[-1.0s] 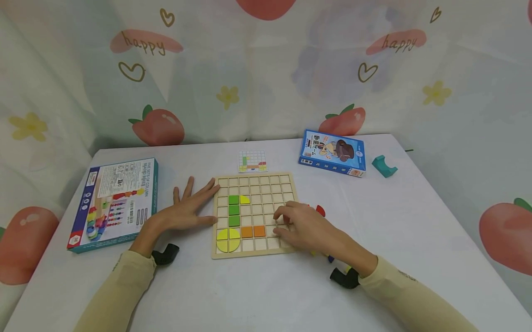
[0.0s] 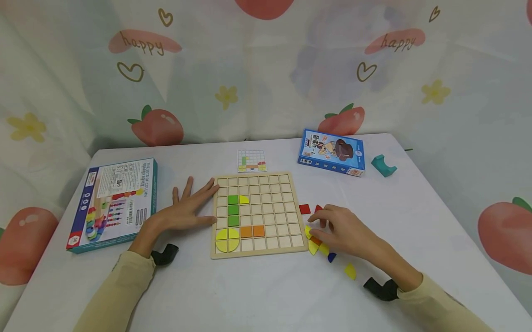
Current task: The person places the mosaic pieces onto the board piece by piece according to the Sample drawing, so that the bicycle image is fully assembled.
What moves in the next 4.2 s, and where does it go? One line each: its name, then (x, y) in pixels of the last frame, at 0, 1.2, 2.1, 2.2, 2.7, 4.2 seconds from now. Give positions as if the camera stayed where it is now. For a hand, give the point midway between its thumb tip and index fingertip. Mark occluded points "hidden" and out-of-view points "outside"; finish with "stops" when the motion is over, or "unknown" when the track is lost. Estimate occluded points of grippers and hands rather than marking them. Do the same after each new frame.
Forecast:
orange square tile: (316, 240) (316, 238) (317, 236) (318, 236) (318, 233) (321, 229)
right hand: (318, 228) (323, 238) (325, 235) (325, 236) (325, 233) (334, 232)

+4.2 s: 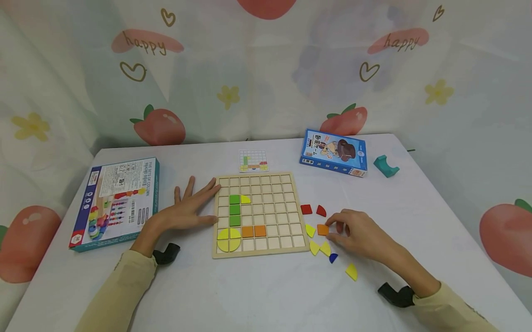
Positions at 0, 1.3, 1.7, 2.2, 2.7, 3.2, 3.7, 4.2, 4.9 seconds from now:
orange square tile: (322, 230) (305, 224) (294, 226) (283, 227) (276, 229) stops
right hand: (336, 233) (317, 226) (307, 227) (296, 229) (288, 231) (285, 232) (284, 233) (285, 232) (296, 230)

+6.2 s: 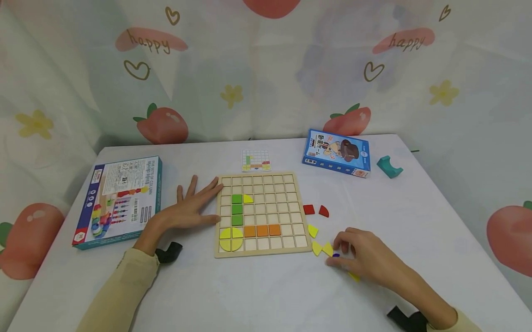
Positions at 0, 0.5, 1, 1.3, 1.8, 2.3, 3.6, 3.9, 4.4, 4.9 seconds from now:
blue semicircle tile: (336, 255) (338, 252) (337, 247) (338, 246) (338, 243) (326, 231) (272, 232) (266, 238) stops
right hand: (338, 258) (342, 258) (345, 255) (346, 251) (344, 248) (334, 235) (281, 237) (275, 241) stops

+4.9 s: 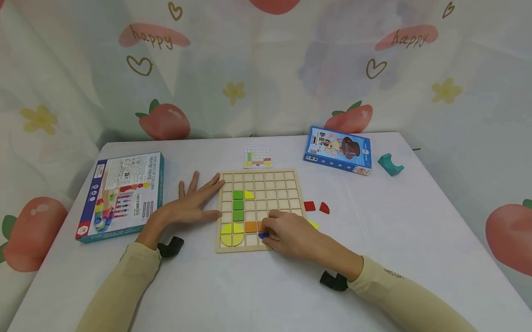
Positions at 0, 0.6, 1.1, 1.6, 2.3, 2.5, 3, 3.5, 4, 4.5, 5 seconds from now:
right hand: (273, 239) (274, 238) (284, 226) (306, 221) (323, 225) (323, 227) (322, 228) (323, 229) (326, 228) (327, 227) (325, 223)

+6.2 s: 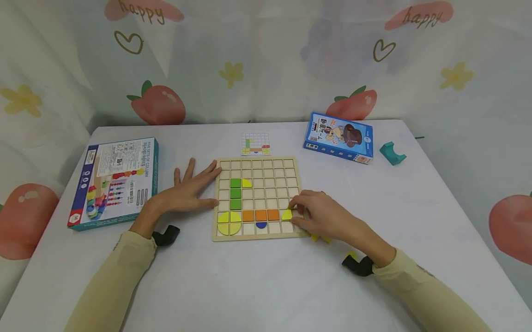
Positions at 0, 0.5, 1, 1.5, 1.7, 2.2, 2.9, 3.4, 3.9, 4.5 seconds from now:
right hand: (299, 217) (299, 217) (299, 217) (300, 215) (304, 214) (319, 215) (333, 230) (332, 234) (334, 235) (337, 234)

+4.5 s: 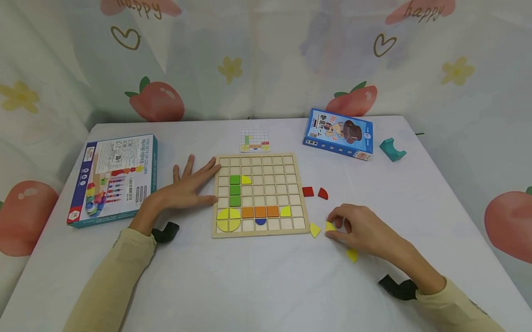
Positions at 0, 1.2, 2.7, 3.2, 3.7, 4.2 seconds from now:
yellow quarter-circle tile: (330, 227) (326, 220) (297, 210) stops
right hand: (336, 231) (332, 224) (303, 213) (302, 213) (310, 214) (322, 225)

